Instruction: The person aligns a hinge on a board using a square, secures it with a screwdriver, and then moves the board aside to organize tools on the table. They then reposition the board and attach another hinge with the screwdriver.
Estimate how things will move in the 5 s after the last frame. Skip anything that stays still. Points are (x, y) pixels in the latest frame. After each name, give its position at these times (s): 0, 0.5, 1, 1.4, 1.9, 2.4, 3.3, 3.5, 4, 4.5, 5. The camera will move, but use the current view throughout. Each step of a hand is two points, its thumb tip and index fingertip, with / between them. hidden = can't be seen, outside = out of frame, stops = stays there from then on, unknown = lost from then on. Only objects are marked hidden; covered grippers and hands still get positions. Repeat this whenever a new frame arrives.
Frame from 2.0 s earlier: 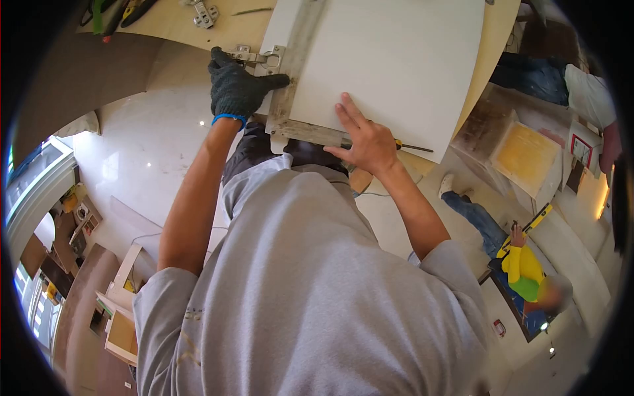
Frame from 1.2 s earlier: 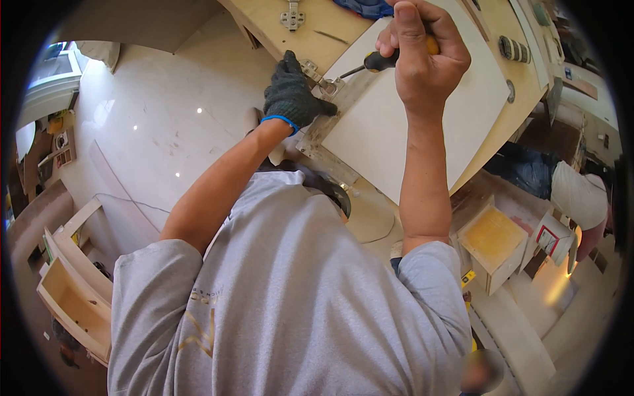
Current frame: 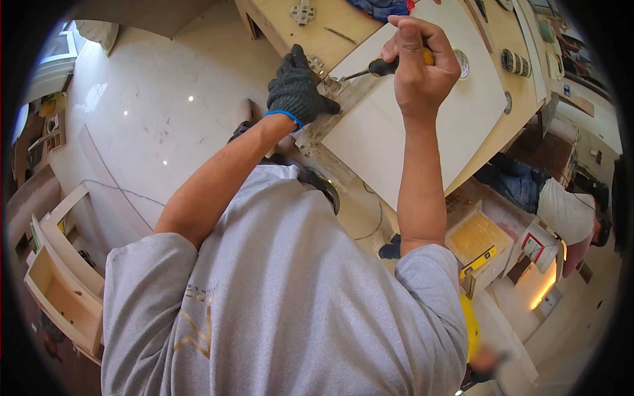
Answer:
black and yellow screwdriver: (386, 66) (383, 74) (378, 78) (384, 82) (374, 80) (375, 77) (374, 77) (369, 78) (376, 80) (376, 82) (374, 69)
right hand: (399, 28)/(395, 21) (376, 78)/(382, 45) (364, 94)/(377, 54) (379, 88)/(395, 53) (374, 93)/(372, 63) (394, 93)/(398, 82) (387, 80)/(392, 83) (391, 100)/(391, 81) (394, 97)/(383, 73) (402, 98)/(400, 77) (392, 79)/(394, 69)

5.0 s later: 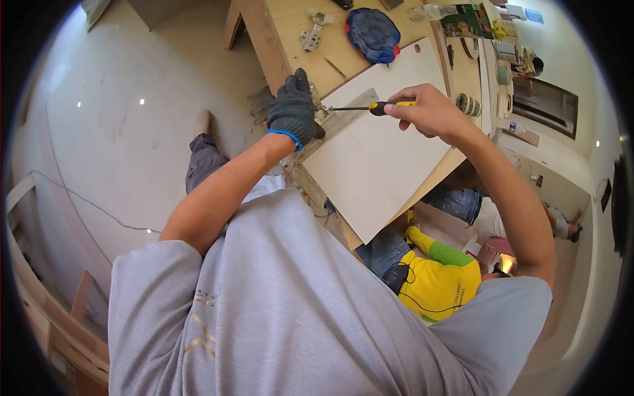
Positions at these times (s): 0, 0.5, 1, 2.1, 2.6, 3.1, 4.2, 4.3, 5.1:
black and yellow screwdriver: (376, 108) (373, 116) (371, 115) (374, 109) (374, 111) (371, 113) (371, 112) (369, 109) (366, 116)
right hand: (392, 119)/(390, 110) (381, 125)/(384, 106) (388, 137)/(381, 110) (388, 118)/(392, 108) (382, 114)/(387, 115) (400, 125)/(382, 111) (388, 122)/(376, 102) (386, 119)/(370, 106) (391, 127)/(369, 110)

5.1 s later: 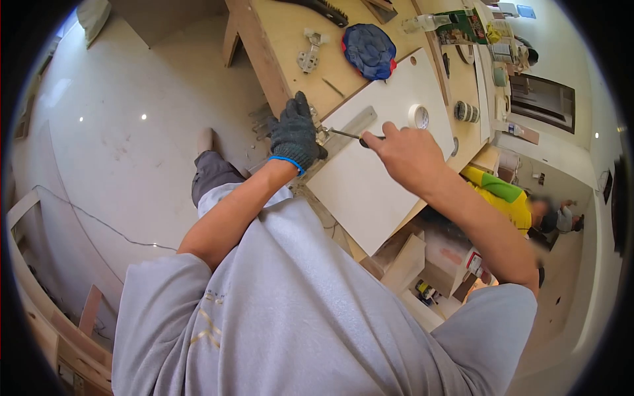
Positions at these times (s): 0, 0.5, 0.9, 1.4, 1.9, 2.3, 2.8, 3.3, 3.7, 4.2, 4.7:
black and yellow screwdriver: (365, 140) (354, 155) (357, 157) (355, 154) (355, 148) (351, 150) (355, 152) (354, 150) (350, 151) (389, 133) (359, 185)
metal try square: (329, 148) (329, 148) (329, 146) (329, 146) (331, 142) (330, 143) (331, 142) (331, 141) (330, 140) (339, 156) (339, 156)
left hand: (323, 151)/(295, 92) (324, 153)/(298, 94) (325, 152)/(297, 94) (323, 152)/(298, 94) (324, 152)/(298, 94) (325, 151)/(298, 93) (323, 149)/(298, 94) (323, 149)/(299, 93) (323, 149)/(299, 94) (313, 159)/(299, 91) (285, 194)/(293, 140)
right hand: (388, 149)/(367, 133) (380, 171)/(362, 152) (379, 172)/(358, 156) (377, 169)/(360, 149) (363, 156)/(364, 143) (375, 170)/(355, 150) (366, 168)/(358, 149) (372, 174)/(353, 151) (366, 170)/(355, 151) (388, 152)/(401, 146) (339, 184)/(344, 194)

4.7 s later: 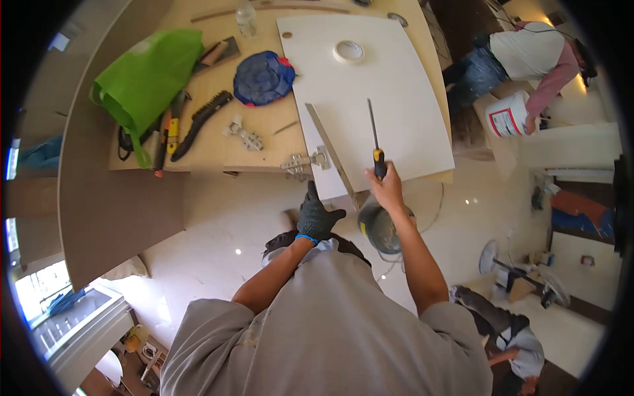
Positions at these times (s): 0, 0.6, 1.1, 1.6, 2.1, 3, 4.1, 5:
black and yellow screwdriver: (377, 151) (360, 160) (373, 136) (357, 60) (362, 57) (169, 130) (222, 100) (169, 16)
metal try square: (335, 160) (338, 163) (337, 154) (257, 66) (274, 71) stops
roll of masking tape: (348, 51) (348, 51) (348, 51) (348, 51) (355, 54) (149, 138) (214, 100) (179, 17)
green bag: (149, 81) (149, 81) (149, 81) (149, 81) (149, 81) (162, 76) (165, 32) (167, 50)
left hand: (347, 214)/(311, 182) (370, 221)/(358, 198) (347, 186)/(348, 181) (239, 106)/(234, 93) (154, 80)/(147, 62) (144, 35)/(148, 24) (136, 2)/outside (156, 81)/(159, 76)
right hand: (366, 169)/(378, 168) (352, 182)/(361, 185) (366, 165)/(366, 163) (349, 71)/(360, 58) (354, 70)/(364, 62) (138, 163)/(143, 146) (177, 122)/(190, 111) (146, 37)/(159, 23)

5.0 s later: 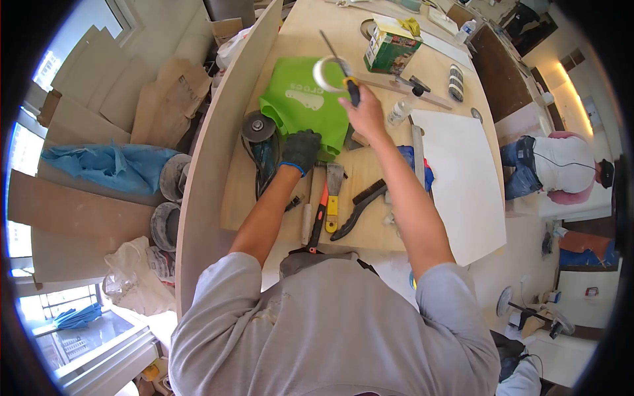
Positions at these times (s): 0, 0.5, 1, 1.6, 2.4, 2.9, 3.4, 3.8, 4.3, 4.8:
black and yellow screwdriver: (348, 79) (324, 165) (307, 110) stops
metal try square: (418, 158) (418, 158) (418, 158) (426, 177) (331, 151) (334, 156) stops
white board: (462, 180) (462, 180) (462, 180) (462, 180) (462, 180) (462, 180) (464, 196) (472, 198) (473, 199) (467, 203)
roll of masking tape: (332, 74) (304, 88) stops
left hand: (314, 146)/(315, 141) (334, 186)/(337, 175) (394, 199)/(399, 186) (418, 213)/(420, 195) (325, 196)/(327, 181) (415, 224)/(415, 211) (413, 222)/(415, 207) (431, 206)/(430, 192) (454, 148)/(437, 139) (454, 139)/(430, 142)
right hand: (340, 101)/(353, 89) (333, 222)/(345, 189) (408, 288)/(407, 285) (459, 258)/(459, 255) (431, 201)/(433, 199) (458, 275)/(447, 275) (466, 269)/(458, 273) (485, 273)/(479, 274) (491, 270)/(482, 274) (501, 261)/(490, 263)

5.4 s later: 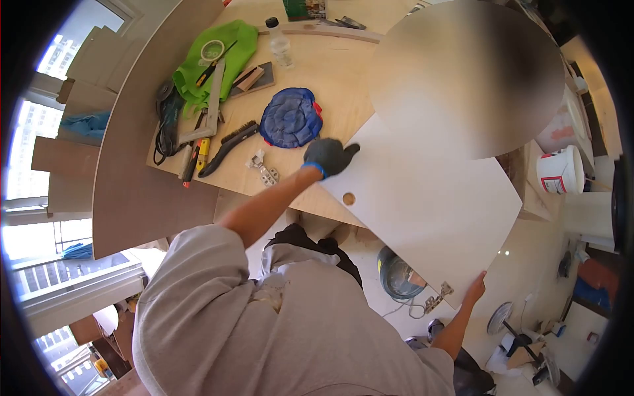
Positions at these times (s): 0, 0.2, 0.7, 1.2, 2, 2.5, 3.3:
white board: (431, 188) (419, 192) (398, 163) (392, 169) (359, 160) stops
blue and red cap: (291, 118) (291, 118) (291, 118) (257, 84) (195, 111) stops
black wire brush: (227, 147) (227, 147) (227, 147) (227, 147) (221, 146) (222, 166) hidden
left hand: (356, 146)/(334, 158) (336, 174)/(317, 185) (299, 143)/(293, 129) (237, 88)/(240, 88) (216, 155)/(212, 151) (215, 171)/(209, 160) (151, 136)/(149, 132)
right hand: (486, 271)/(476, 272) (487, 264)/(478, 271) (487, 226)/(484, 232) (470, 227)/(464, 224) (283, 197)/(281, 199) (230, 188)/(232, 190) (265, 179)/(277, 177)

